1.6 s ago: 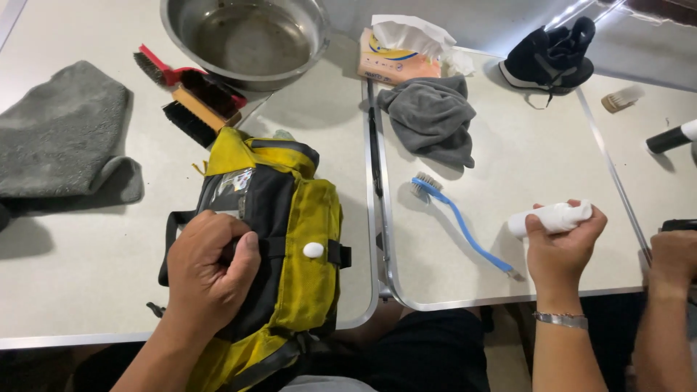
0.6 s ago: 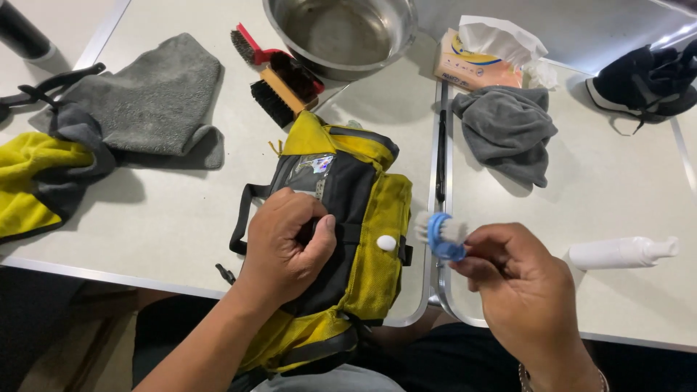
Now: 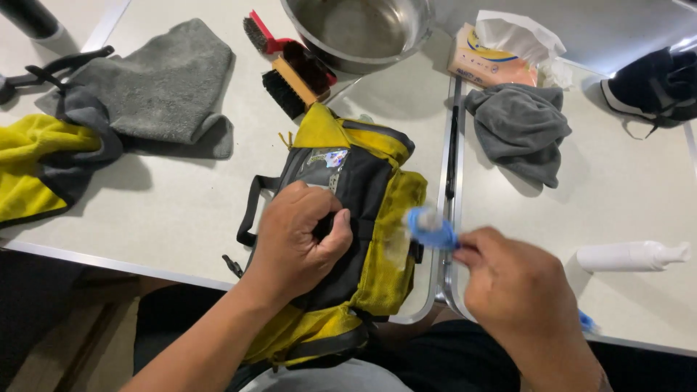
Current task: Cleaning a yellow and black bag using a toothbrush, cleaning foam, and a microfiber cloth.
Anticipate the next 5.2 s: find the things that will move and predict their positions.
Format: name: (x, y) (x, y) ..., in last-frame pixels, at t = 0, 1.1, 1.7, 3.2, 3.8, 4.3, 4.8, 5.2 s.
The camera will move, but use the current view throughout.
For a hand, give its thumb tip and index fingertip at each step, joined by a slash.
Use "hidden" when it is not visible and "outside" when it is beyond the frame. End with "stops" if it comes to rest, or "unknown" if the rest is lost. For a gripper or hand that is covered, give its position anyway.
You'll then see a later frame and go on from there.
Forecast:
blue long-handled brush: (495, 267) (498, 250) (503, 232) (473, 308) (470, 241) (448, 281) (461, 305) (487, 249)
right hand: (465, 255)/(458, 249) (469, 240)/(461, 243) (467, 220)/(466, 222) (444, 314)/(433, 327) (433, 233)/(431, 263) (418, 285)/(415, 300) (428, 309)/(432, 328) (459, 239)/(451, 253)

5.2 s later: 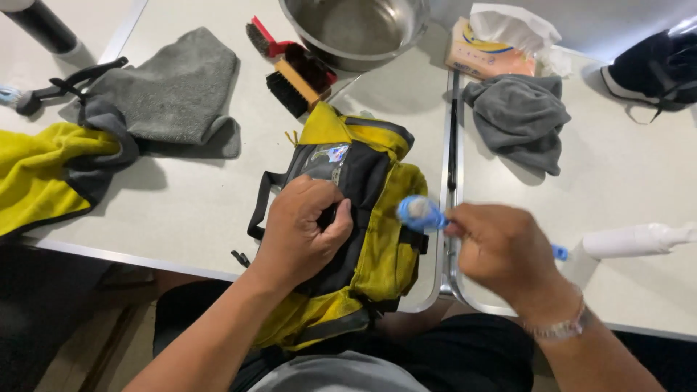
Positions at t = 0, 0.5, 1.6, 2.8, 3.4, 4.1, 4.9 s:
blue long-handled brush: (485, 232) (477, 255) (482, 225) (486, 204) (500, 143) (416, 15) (463, 25)
yellow and black bag: (335, 226) (340, 223) (345, 225) (340, 228) (339, 227) (336, 192) (335, 194)
right hand: (456, 223)/(449, 237) (449, 248)/(441, 249) (462, 212)/(453, 228) (463, 182)/(462, 205) (489, 118)/(484, 131) (400, 21)/(381, 28) (442, 27)/(430, 35)

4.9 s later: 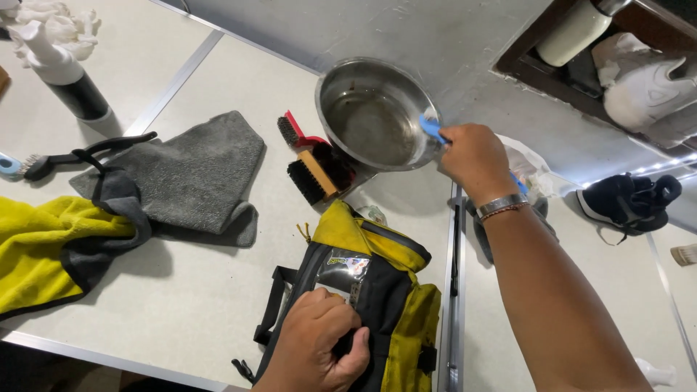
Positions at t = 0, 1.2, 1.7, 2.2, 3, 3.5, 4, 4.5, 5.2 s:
blue long-handled brush: (475, 158) outside (481, 326) (488, 339) (475, 348) outside (473, 370) (488, 373) (491, 389)
yellow and black bag: (354, 316) (354, 337) (354, 346) stops
right hand: (456, 155)/(445, 159) outside (444, 313)/(450, 310) (464, 326)/(454, 338) (452, 339)/(438, 353) (434, 391)/outside (445, 362)/(432, 388) (459, 359)/outside (452, 383)/outside

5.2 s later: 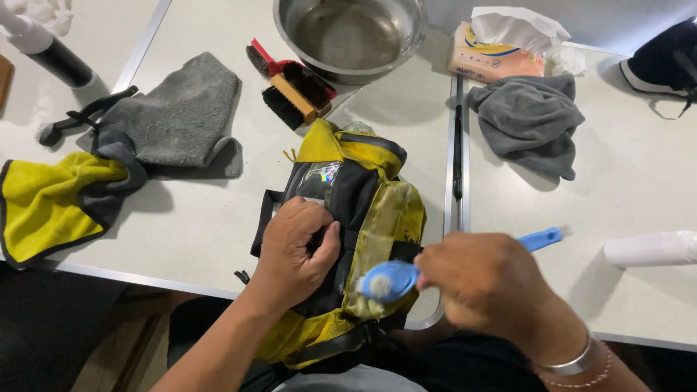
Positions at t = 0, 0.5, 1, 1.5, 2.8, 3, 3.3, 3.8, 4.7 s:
blue long-handled brush: (466, 259) (463, 232) (459, 213) (482, 238) (451, 286) (439, 282) (430, 282) (470, 203) (452, 183)
left hand: (333, 223)/(335, 236) (333, 222)/(331, 237) (331, 225)/(331, 237) (336, 226)/(326, 241) (334, 226)/(321, 242) (335, 224)/(322, 243) (334, 222)/(321, 240) (335, 225)/(332, 238) (336, 228)/(320, 242)
right hand: (426, 259)/(428, 289) (427, 223)/(426, 254) (421, 193)/(432, 228) (451, 239)/(446, 255) (423, 294)/(424, 319) (408, 286)/(407, 310) (401, 283)/(406, 309) (432, 186)/(432, 203) (424, 175)/(428, 176)

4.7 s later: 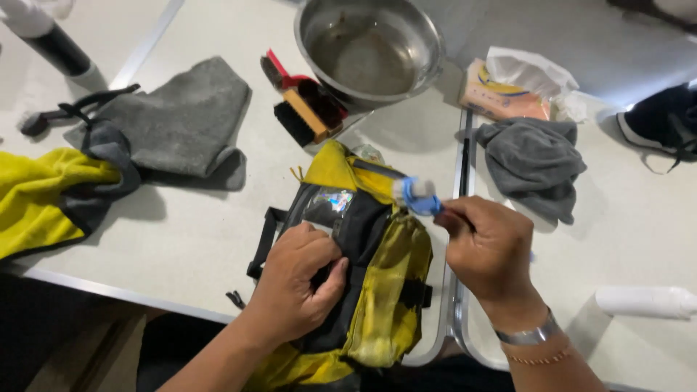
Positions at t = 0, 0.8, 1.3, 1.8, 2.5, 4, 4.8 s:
blue long-handled brush: (466, 221) (494, 208) (527, 198) (462, 298) (471, 324) outside outside
yellow and black bag: (343, 267) (340, 268) (336, 272) (337, 267) (320, 286) (329, 292) (335, 294)
left hand: (345, 260)/(327, 274) (343, 260)/(320, 275) (342, 262)/(322, 276) (345, 261)/(329, 272) (326, 296)/(330, 241) outside (333, 378)/outside
right hand: (437, 210)/(442, 211) (461, 186)/(455, 198) (473, 188)/(474, 206) (433, 298)/(417, 277) (457, 323)/(447, 301) outside outside

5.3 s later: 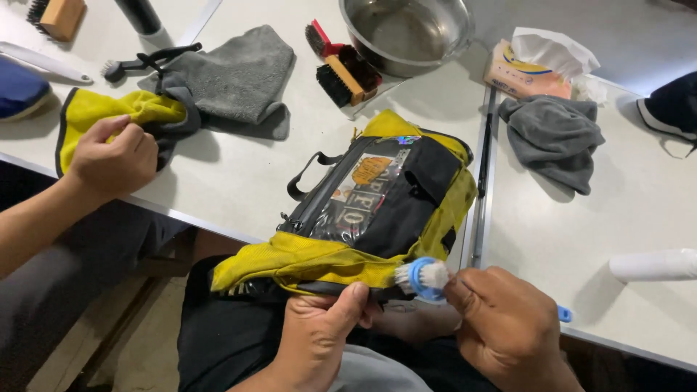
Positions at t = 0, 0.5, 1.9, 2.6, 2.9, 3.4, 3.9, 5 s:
blue long-handled brush: (485, 295) (503, 299) (459, 334) (535, 310) (485, 277) (500, 269) (523, 263) (514, 282)
yellow and black bag: (370, 209) (376, 210) (384, 208) (380, 208) (378, 207) (379, 209) (380, 208) (385, 211)
left hand: (363, 282)/(368, 319) (370, 286)/(380, 313) (377, 283)/(377, 310) (377, 288)/(374, 319) (371, 272)/(388, 292) (392, 281)/(389, 311) (395, 288)/(394, 318) (400, 287)/(403, 294)
right hand: (458, 292)/(441, 265) (479, 297)/(449, 267) (442, 306)/(432, 324) (500, 310)/(514, 275) (450, 286)/(455, 249) (436, 285)/(451, 251) (444, 280)/(451, 255) (414, 295)/(416, 281)

